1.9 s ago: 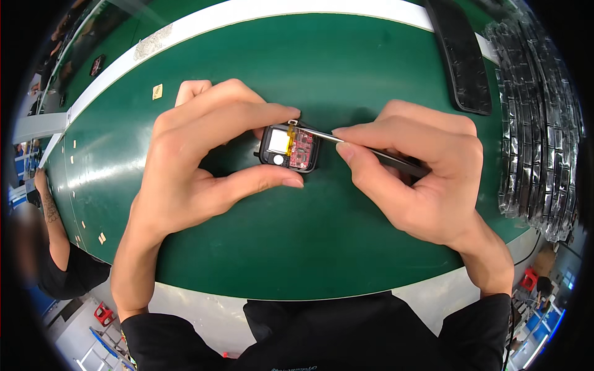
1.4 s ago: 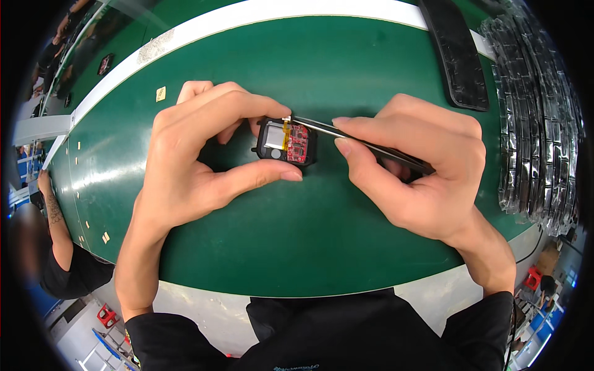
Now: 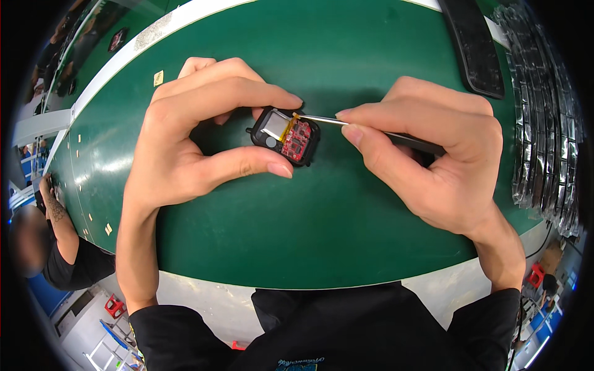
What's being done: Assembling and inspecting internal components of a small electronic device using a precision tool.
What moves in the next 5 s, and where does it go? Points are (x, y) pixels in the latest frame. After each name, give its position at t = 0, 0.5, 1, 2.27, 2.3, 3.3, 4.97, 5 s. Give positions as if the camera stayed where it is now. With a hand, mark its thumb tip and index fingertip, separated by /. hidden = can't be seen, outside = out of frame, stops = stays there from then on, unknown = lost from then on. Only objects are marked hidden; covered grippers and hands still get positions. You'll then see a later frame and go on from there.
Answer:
open black smartwatch case with red circuit board: (117, 40) (117, 40) (117, 40) hidden hidden (245, 99) (287, 123) (286, 121)
metal tweezers: (369, 131) (369, 136) (391, 107) (440, 91) (439, 88) (396, 79) (349, 120) (350, 119)
left hand: (279, 194)/(278, 102) (281, 186)/(279, 108) (281, 176)/(283, 110) unknown
right hand: (367, 130)/(351, 120) (362, 133)/(349, 124) (371, 106)/(360, 93) (367, 77)/(358, 67) (369, 77)/(362, 67) (386, 86)/(377, 77) (357, 124)/(342, 103) (355, 124)/(341, 103)

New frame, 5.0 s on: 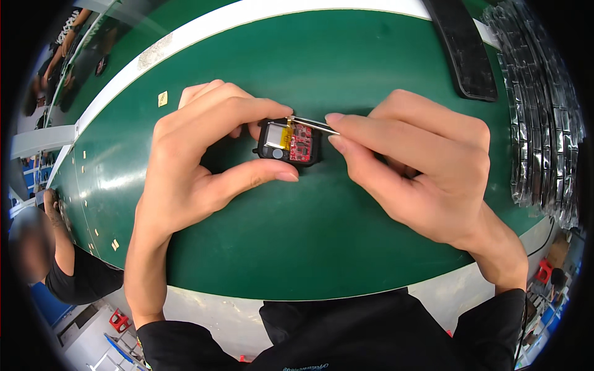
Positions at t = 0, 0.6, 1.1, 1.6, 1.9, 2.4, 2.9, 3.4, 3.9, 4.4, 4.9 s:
open black smartwatch case with red circuit board: (288, 142) (286, 152) (285, 155) (288, 156) (292, 155) (300, 155) (458, 172) hidden hidden hidden hidden
metal tweezers: (348, 137) (363, 141) (362, 145) (362, 147) (363, 152) (383, 107) (364, 83) (335, 75) (397, 130) stops
left hand: (283, 186)/(275, 114) (279, 201)/(275, 119) (277, 201)/(271, 121) (282, 192)/(275, 125) (280, 186)/(279, 127) (284, 182)/(285, 122) (390, 217)/(371, 66) unknown
right hand: (354, 140)/(339, 122) (356, 144)/(344, 134) (355, 147)/(344, 137) (358, 146)/(346, 136) (353, 151)/(342, 144) (378, 111)/(374, 99) (360, 90)/(359, 72) (349, 97)/(344, 92) (401, 320)/(385, 304) unknown

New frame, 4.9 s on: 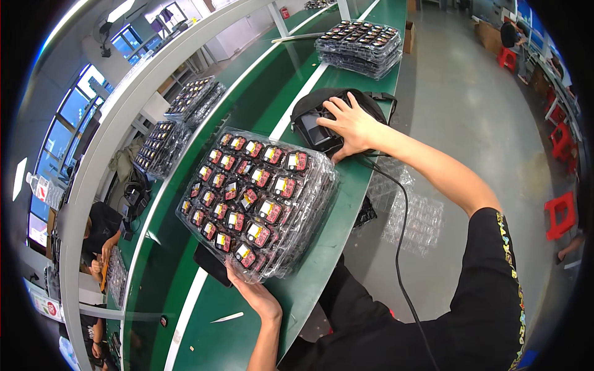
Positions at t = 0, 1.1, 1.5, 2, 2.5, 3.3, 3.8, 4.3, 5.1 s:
black waist bag with cables and device: (338, 121) (343, 112) (341, 112) (341, 111) (347, 113) (339, 106) (341, 118) (354, 109) (352, 112)
left hand: (233, 279)/(227, 259) (249, 272)/(236, 252) (250, 272)/(237, 255) (249, 272)/(239, 254) (251, 270)/(240, 254) (251, 274)/(240, 258) (250, 271)/(239, 256) (257, 266)/(245, 250) (255, 265)/(243, 250)
right hand: (338, 161)/(321, 121) (349, 138)/(320, 104) (344, 137)/(309, 99) (334, 124)/(329, 100) (328, 120)/(318, 95) (313, 102)/(292, 92) (308, 116)/(298, 101) (336, 124)/(313, 88) (340, 120)/(339, 94)

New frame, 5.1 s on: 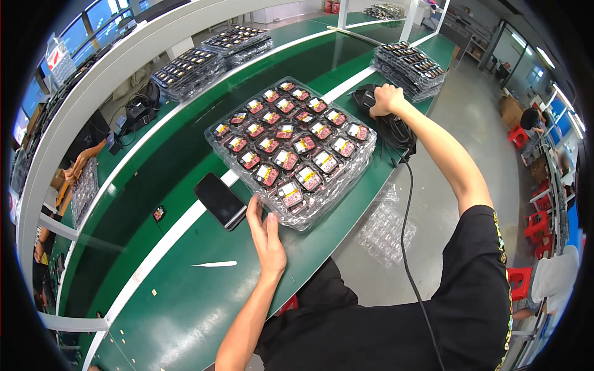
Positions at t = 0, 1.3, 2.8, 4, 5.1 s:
left hand: (270, 213)/(257, 196) (261, 213)/(248, 190) (370, 101)/(367, 75) (354, 131)/(373, 98) (354, 112)/(362, 104)
right hand: (375, 118)/(381, 97) (374, 97)/(380, 88) (352, 135)/(364, 117) (389, 144)/(395, 117) (365, 152)/(369, 149)

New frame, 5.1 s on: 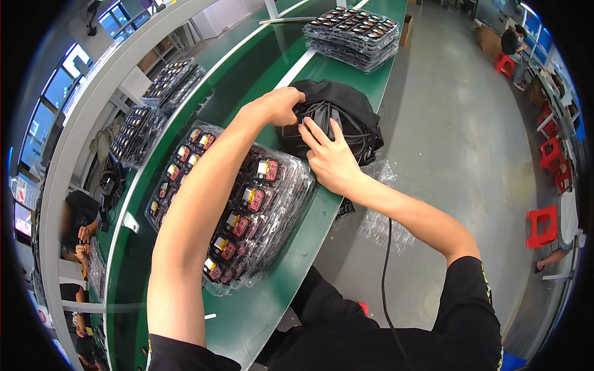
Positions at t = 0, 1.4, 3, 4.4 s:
black waist bag with cables and device: (329, 121) (319, 113) (334, 105) (411, 136)
left hand: (292, 118)/(301, 103) (283, 90)/(286, 80) (216, 300)/(197, 279) (202, 241)/(208, 217)
right hand: (316, 163)/(320, 157) (312, 113)/(320, 93) (320, 88)/(334, 77) (411, 93)/(426, 99)

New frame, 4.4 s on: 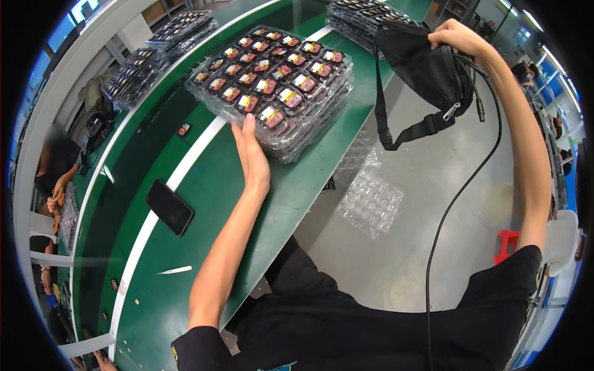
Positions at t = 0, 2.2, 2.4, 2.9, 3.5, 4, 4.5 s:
open black smartwatch case with red circuit board: (184, 130) hidden hidden (197, 183) hidden hidden hidden
black waist bag with cables and device: (427, 67) (236, 147) (241, 136) (243, 138) (267, 127) (266, 127) (271, 124)
stack of clear plastic trays of watch cases: (272, 88) (284, 71) (284, 71) (284, 71) (284, 71) (291, 66) (290, 66)
left hand: (247, 116)/(239, 115) (181, 137)/(179, 127) (177, 143)/(177, 127) (206, 182)/(209, 167) (230, 155)/(223, 144) (235, 145)/(228, 130) (243, 142)/(232, 128)
right hand: (431, 40)/(437, 48) (230, 141)/(239, 127) (234, 141)/(229, 131) (239, 127)/(255, 115) (293, 107)/(342, 103) (299, 103)/(341, 97) (301, 105)/(344, 95)

